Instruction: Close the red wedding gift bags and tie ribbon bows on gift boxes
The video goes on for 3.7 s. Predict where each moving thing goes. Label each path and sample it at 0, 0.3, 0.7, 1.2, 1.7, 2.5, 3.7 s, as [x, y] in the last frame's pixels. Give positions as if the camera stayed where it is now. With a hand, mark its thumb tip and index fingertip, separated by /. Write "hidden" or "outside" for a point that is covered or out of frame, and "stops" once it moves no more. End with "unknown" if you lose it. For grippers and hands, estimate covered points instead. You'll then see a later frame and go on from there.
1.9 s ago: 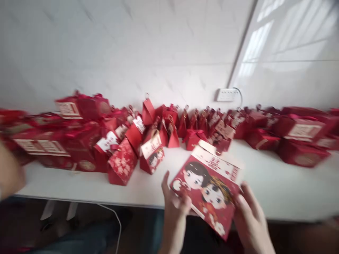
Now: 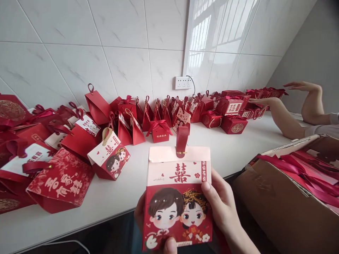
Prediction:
cartoon couple gift bag with red ribbon loop: [179, 198] [175, 188] [170, 181] [174, 180] [173, 180] [165, 178] [249, 180]
right hand: [202, 181]/[189, 167] [194, 173]/[184, 165] [183, 179]/[180, 184] [178, 188]/[175, 187] [190, 176]/[183, 175] [203, 182]/[183, 179] [293, 194]/[277, 171]

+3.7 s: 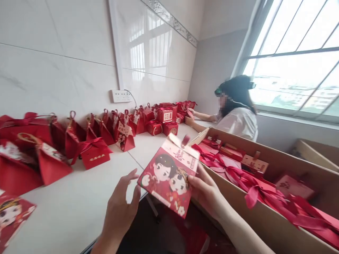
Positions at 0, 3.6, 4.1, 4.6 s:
cartoon couple gift bag with gold ribbon loop: [13, 217] [13, 217] [4, 224] [87, 181]
left hand: [139, 187]/[138, 174] [82, 213]/[79, 196] outside [78, 175]/[79, 176]

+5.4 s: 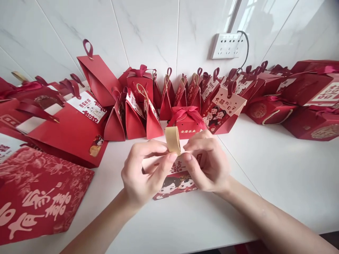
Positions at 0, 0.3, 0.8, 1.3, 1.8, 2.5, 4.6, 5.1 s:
cartoon couple gift bag with gold ribbon loop: [174, 176] [176, 178] [177, 176] [178, 177] [176, 177] [177, 178] [179, 182] [175, 178]
left hand: [175, 153]/[170, 152] [170, 156]/[180, 149] [169, 159]/[183, 143] [171, 157]/[182, 140] [171, 155]/[179, 138] [171, 157]/[179, 140] [178, 166]/[182, 143] [173, 163]/[179, 142]
right hand: [187, 153]/[187, 156] [187, 155]/[185, 163] [188, 159]/[188, 165] [187, 156]/[188, 153] [186, 153]/[183, 153] [184, 153]/[182, 158] unknown

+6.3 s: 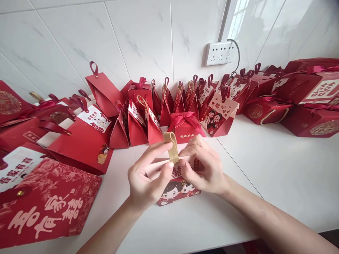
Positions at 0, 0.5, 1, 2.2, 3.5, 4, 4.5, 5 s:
cartoon couple gift bag with gold ribbon loop: [177, 181] [175, 182] [175, 182] [174, 182] [169, 194] [176, 189] [176, 180] [177, 180]
left hand: [170, 162]/[172, 145] [171, 165]/[175, 148] [174, 164]/[178, 150] [166, 162]/[172, 159] [165, 165]/[170, 159] [167, 165]/[169, 148] [168, 163]/[172, 143] [173, 162]/[174, 144]
right hand: [181, 159]/[181, 165] [181, 163]/[179, 165] [181, 163]/[176, 164] [181, 162]/[174, 159] [180, 163]/[172, 160] [181, 163]/[178, 154] [181, 160]/[180, 164] [181, 160]/[181, 164]

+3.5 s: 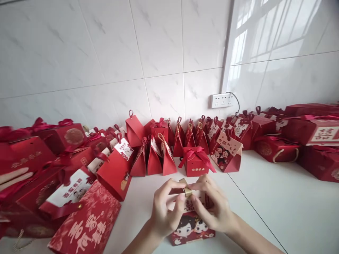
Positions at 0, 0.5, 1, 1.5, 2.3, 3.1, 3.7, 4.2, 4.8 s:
cartoon couple gift bag with gold ribbon loop: [191, 220] [195, 217] [195, 208] [196, 208] [195, 208] [196, 210] [196, 210] [196, 211] [182, 192]
left hand: [187, 193]/[190, 188] [187, 194]/[189, 179] [188, 192]/[191, 175] [192, 192]/[193, 176] [191, 193]/[193, 176] [191, 192]/[193, 175] [191, 193]/[193, 176] [191, 192]/[193, 175] [169, 168]/[162, 158]
right hand: [198, 194]/[192, 189] [199, 193]/[196, 184] [199, 191]/[198, 194] [199, 191]/[199, 194] [198, 190]/[199, 194] [199, 191]/[200, 195] [197, 191]/[200, 195] [202, 189]/[198, 193] [191, 186]/[187, 172]

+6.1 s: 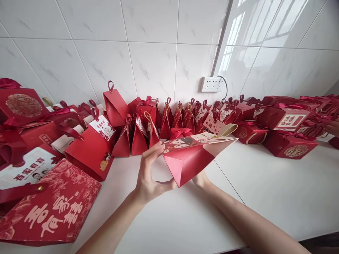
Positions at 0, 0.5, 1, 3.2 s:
cartoon couple gift bag with gold ribbon loop: [192, 155] [185, 155] [157, 136] [181, 149]
left hand: [180, 181]/[161, 150] [179, 178]/[157, 147] [141, 146]/[158, 150] [177, 179]/[172, 160]
right hand: [188, 153]/[179, 144] [189, 149]/[182, 145] [185, 165]/[177, 145] [189, 154]/[184, 158]

